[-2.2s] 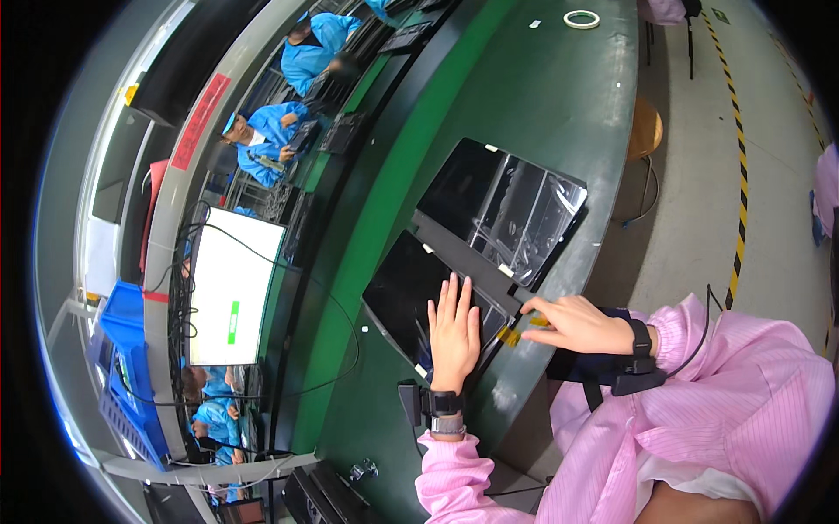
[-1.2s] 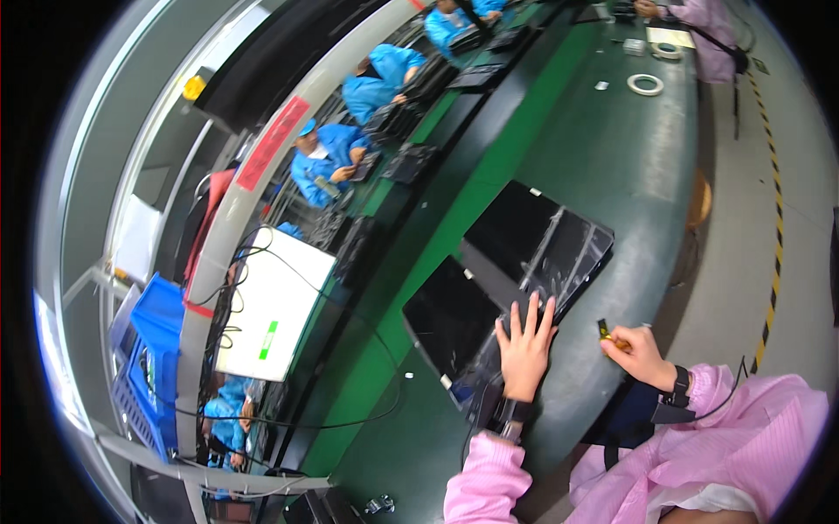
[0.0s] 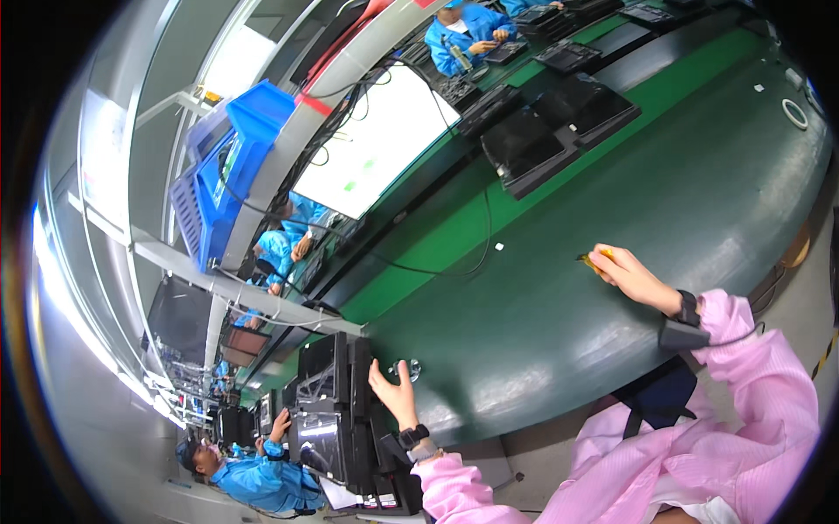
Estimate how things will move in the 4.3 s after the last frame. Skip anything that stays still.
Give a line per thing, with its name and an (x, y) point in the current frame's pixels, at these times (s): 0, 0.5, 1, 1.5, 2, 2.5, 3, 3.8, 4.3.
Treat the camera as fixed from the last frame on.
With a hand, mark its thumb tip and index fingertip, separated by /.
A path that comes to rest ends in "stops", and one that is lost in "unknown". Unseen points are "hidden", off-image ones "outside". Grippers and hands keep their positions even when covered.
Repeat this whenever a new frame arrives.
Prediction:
small yellow-taped test plug: (586, 261) (565, 269) (566, 269) (568, 253) (579, 259) (584, 268) (579, 266) (578, 239) hidden
small yellow-taped test plug: (604, 254) (582, 263) (580, 263) (582, 243) (590, 242) (589, 247) (585, 246) hidden hidden
left hand: (405, 361)/(378, 357) (418, 365)/(400, 362) (414, 357)/(391, 358) (551, 245)/(551, 241) (564, 245)/(561, 241) (567, 247)/(567, 245) (567, 247)/(565, 239) (391, 358)/(386, 352) (378, 367)/(371, 362)
right hand: (595, 253)/(602, 273) (570, 264)/(579, 279) (568, 264)/(569, 277) (564, 248)/(561, 256) (574, 255)/(580, 260) (574, 255)/(584, 266) (573, 248)/(575, 262) (573, 244)/(571, 258) (614, 274)/(608, 294)

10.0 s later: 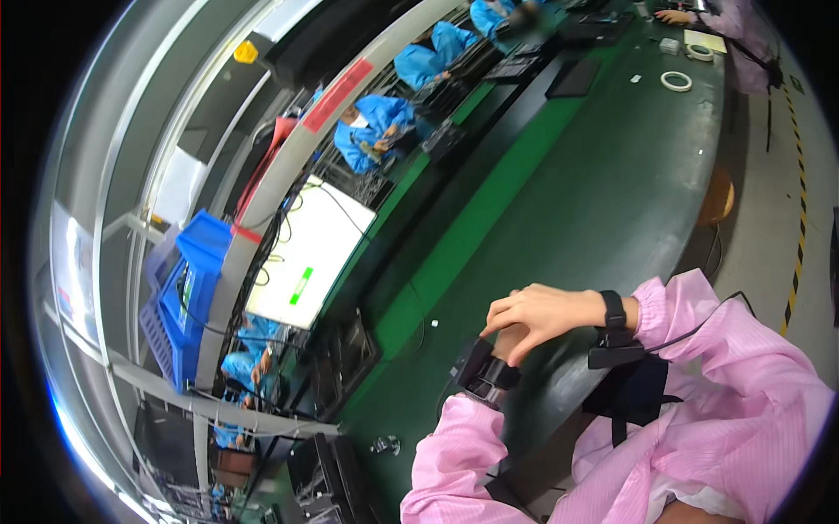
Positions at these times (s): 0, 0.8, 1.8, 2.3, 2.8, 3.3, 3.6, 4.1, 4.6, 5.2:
small yellow-taped test plug: hidden hidden (513, 261) (512, 265) (510, 268) (508, 269) (503, 265) hidden hidden (537, 243)
left hand: (513, 303)/(508, 302) (513, 323)/(505, 312) (520, 294)/(518, 291) (418, 294)/(393, 281) (345, 345)/(307, 385) (537, 333)/(507, 303) (577, 320)/(588, 261) (545, 253)/(550, 237) (538, 255)/(539, 237) (544, 256)/(543, 240)
right hand: (510, 362)/(487, 332) (489, 374)/(472, 355) (505, 267)/(505, 259) (507, 269)/(503, 266) (501, 276)/(502, 266) (502, 276)/(497, 262) (499, 267)/(499, 267) (527, 246)/(514, 250) (541, 228)/(531, 228) (539, 226)/(528, 230)

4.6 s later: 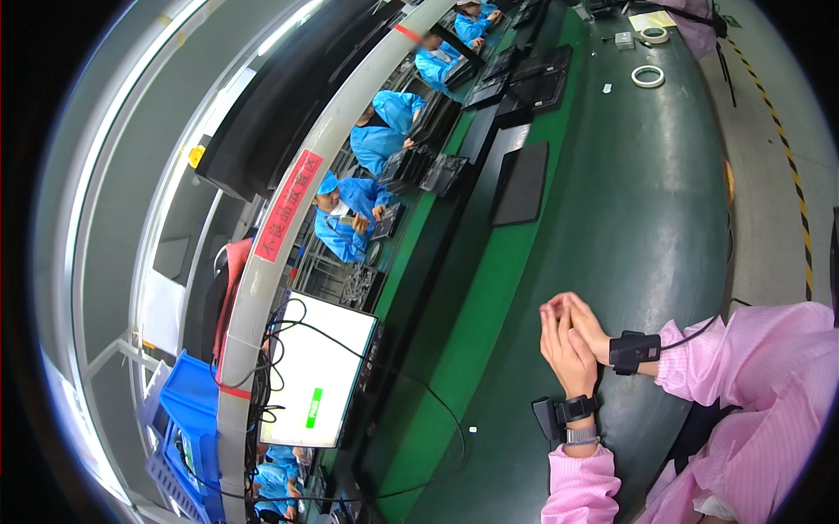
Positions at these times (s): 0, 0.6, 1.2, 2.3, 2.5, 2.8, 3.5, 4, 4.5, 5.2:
black foam tray with two tablets: (536, 85) (536, 85) (536, 85) (536, 85) (536, 85) (536, 85) (536, 85) (536, 85) (527, 121) (531, 127)
small yellow-taped test plug: hidden (564, 311) (572, 302) (562, 315) (564, 315) (561, 315) (571, 321) (600, 153) hidden hidden
left hand: (574, 330)/(567, 307) (579, 327)/(572, 308) (585, 324)/(577, 304) (575, 330)/(567, 312) (575, 328)/(567, 308) (573, 328)/(560, 307) (554, 329)/(545, 312) (519, 209)/(506, 205) (513, 181)/(510, 193) (501, 192)/(508, 207)
right hand: (566, 294)/(553, 296) (562, 292)/(550, 300) (569, 286)/(560, 299) (552, 309)/(544, 312) (556, 304)/(549, 308) (556, 308)/(548, 310) (551, 284)/(546, 287) (581, 142)/(572, 138) (560, 128)/(557, 122) (563, 137)/(559, 137)

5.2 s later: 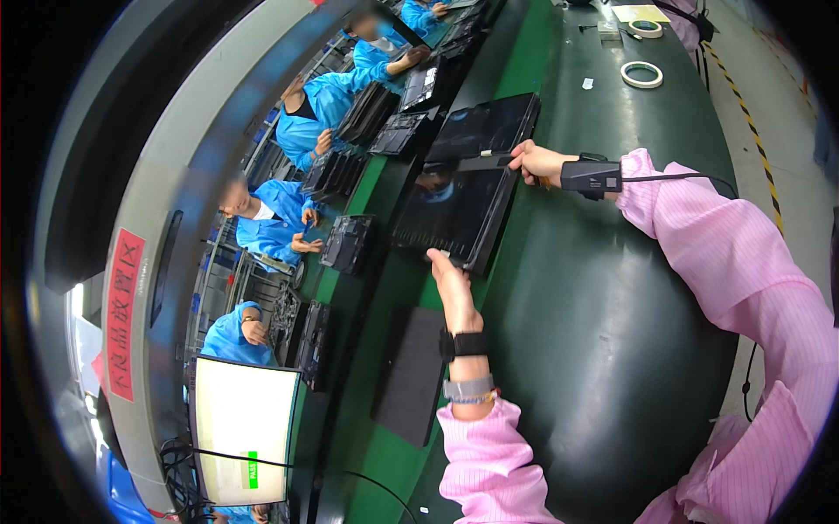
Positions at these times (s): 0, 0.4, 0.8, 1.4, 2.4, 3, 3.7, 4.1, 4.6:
black foam tray with two tablets: (469, 170) (523, 300) (605, 421) stops
small yellow-taped test plug: hidden hidden (682, 519) outside (649, 497) (650, 494) (653, 494) (649, 495) (644, 488)
small yellow-taped test plug: hidden hidden (684, 508) outside hidden hidden hidden hidden hidden
left hand: (423, 254)/(437, 257) (467, 435)/(467, 408) outside outside (655, 518)/(658, 506) (646, 489)/(643, 478) (645, 491)/(645, 486) (632, 501)/(623, 503) (635, 495)/(628, 479)
right hand: (517, 160)/(512, 157) (601, 309)/(580, 283) (670, 483)/(662, 470) outside (654, 481)/(659, 477) (655, 476)/(664, 474) (649, 473)/(644, 470) stops

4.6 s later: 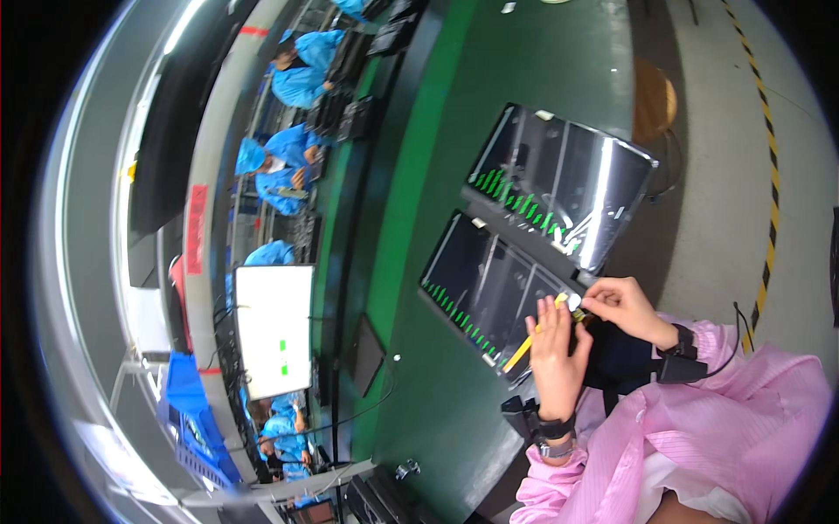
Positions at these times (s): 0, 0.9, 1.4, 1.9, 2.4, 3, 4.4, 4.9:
small yellow-taped test plug: hidden hidden hidden (676, 314) (680, 227) (671, 192) (653, 176) (653, 184)
left hand: (578, 325)/(562, 301) (566, 322)/(560, 304) (571, 324)/(565, 305) (655, 306)/(644, 307) (647, 257)/(642, 249) (652, 262)/(650, 254) (636, 189)/(624, 172) (629, 206)/(587, 182)
right hand: (585, 302)/(586, 304) (584, 307)/(587, 301) (616, 278)/(606, 287) (659, 257)/(630, 269) (666, 226)/(663, 237) (656, 189)/(659, 203) (647, 172)/(642, 175) (655, 164)/(651, 162)

